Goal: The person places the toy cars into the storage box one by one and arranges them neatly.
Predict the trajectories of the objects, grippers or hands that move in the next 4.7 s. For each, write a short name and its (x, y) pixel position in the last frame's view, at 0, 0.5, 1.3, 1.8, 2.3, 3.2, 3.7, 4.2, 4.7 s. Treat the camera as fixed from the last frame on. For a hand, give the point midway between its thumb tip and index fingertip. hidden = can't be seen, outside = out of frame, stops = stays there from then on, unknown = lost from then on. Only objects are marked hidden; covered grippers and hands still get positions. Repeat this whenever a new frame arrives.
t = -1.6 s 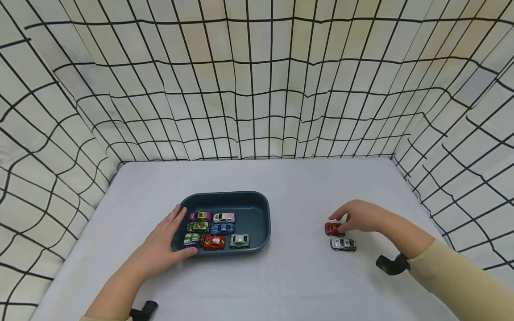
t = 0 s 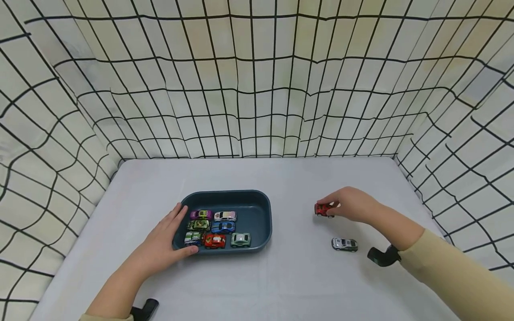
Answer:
dark red toy car: (324, 210) (300, 203) (254, 212) (245, 221) stops
right hand: (312, 210) (288, 204) (242, 212) (232, 220) (231, 225) (230, 220) (241, 210) (273, 207) (313, 223)

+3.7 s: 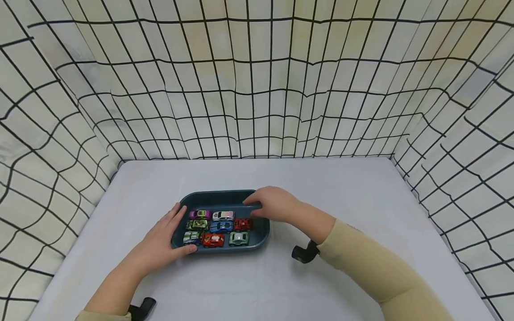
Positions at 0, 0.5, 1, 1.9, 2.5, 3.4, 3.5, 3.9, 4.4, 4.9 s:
silver and black toy car: (340, 242) (340, 242) (340, 242) (340, 242) (334, 236) (304, 213) (299, 210) (274, 207) (248, 207) (242, 211)
right hand: (238, 209) (270, 207) (310, 222) (328, 242) (322, 237) (293, 215) (288, 212) (264, 209) (238, 209) (232, 211)

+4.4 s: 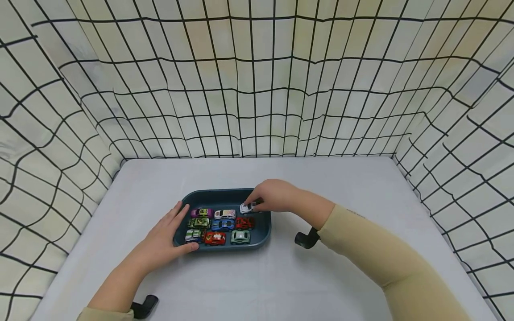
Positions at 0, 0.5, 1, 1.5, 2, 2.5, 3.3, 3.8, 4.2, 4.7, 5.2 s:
right hand: (240, 208) (234, 209) (235, 210) (236, 210) (236, 209) (237, 209) (235, 211) (231, 232) stops

